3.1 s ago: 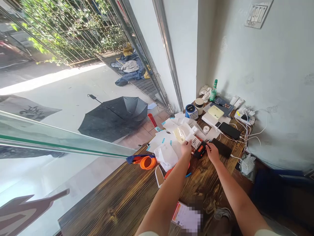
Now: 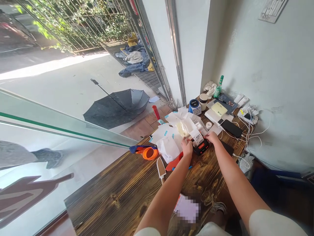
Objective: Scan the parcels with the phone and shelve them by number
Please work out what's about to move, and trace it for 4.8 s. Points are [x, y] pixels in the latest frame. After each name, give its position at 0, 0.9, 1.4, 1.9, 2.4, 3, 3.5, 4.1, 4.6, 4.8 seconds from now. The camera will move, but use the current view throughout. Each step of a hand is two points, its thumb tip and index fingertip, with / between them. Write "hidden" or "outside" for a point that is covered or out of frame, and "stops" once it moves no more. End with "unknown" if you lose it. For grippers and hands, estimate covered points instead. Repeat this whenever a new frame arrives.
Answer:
left hand: [190, 143]/[186, 137] [188, 158]/[191, 152] [195, 145]/[194, 141] [197, 145]/[194, 142] [197, 144]/[195, 145] stops
right hand: [202, 136]/[204, 138] [202, 140]/[202, 138] [200, 140]/[201, 141] [200, 140]/[201, 141] [201, 139]/[202, 140] [200, 140]/[202, 140] [200, 142]/[201, 139] [199, 141]/[200, 138] [200, 142]/[199, 135] [201, 140]/[199, 136]

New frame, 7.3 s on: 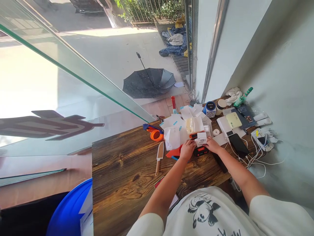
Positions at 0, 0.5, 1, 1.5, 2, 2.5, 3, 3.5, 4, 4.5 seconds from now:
left hand: [195, 145]/[197, 143] [195, 145]/[195, 146] [196, 143]/[198, 142] [195, 143]/[195, 135] [192, 150]/[199, 146] [197, 145]/[198, 144] [199, 145]/[197, 142] [200, 143]/[198, 141] [204, 144]/[204, 139] [203, 142]/[203, 139]
right hand: [203, 145]/[199, 142] [202, 145]/[200, 143] [202, 145]/[200, 144] [202, 145]/[201, 144] [207, 147]/[204, 141] stops

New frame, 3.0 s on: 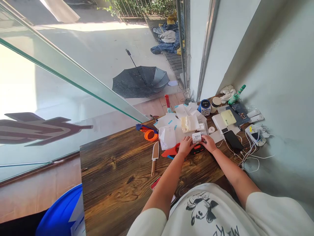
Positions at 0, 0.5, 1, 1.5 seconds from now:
left hand: [195, 144]/[193, 141] [196, 142]/[193, 140] [200, 142]/[199, 138] [198, 141]/[198, 138]

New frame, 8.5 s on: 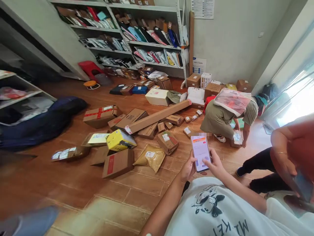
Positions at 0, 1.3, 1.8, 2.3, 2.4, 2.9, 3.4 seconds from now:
smartphone in a red case: [201, 152] [168, 119] [165, 116] [165, 114] [165, 114] [168, 114] [169, 114]
right hand: [200, 161]/[203, 151] [176, 140]/[177, 132] [170, 137]/[170, 130] [168, 134]/[167, 129] [169, 134]/[167, 129] [169, 132]/[168, 128] [175, 122]/[178, 118]

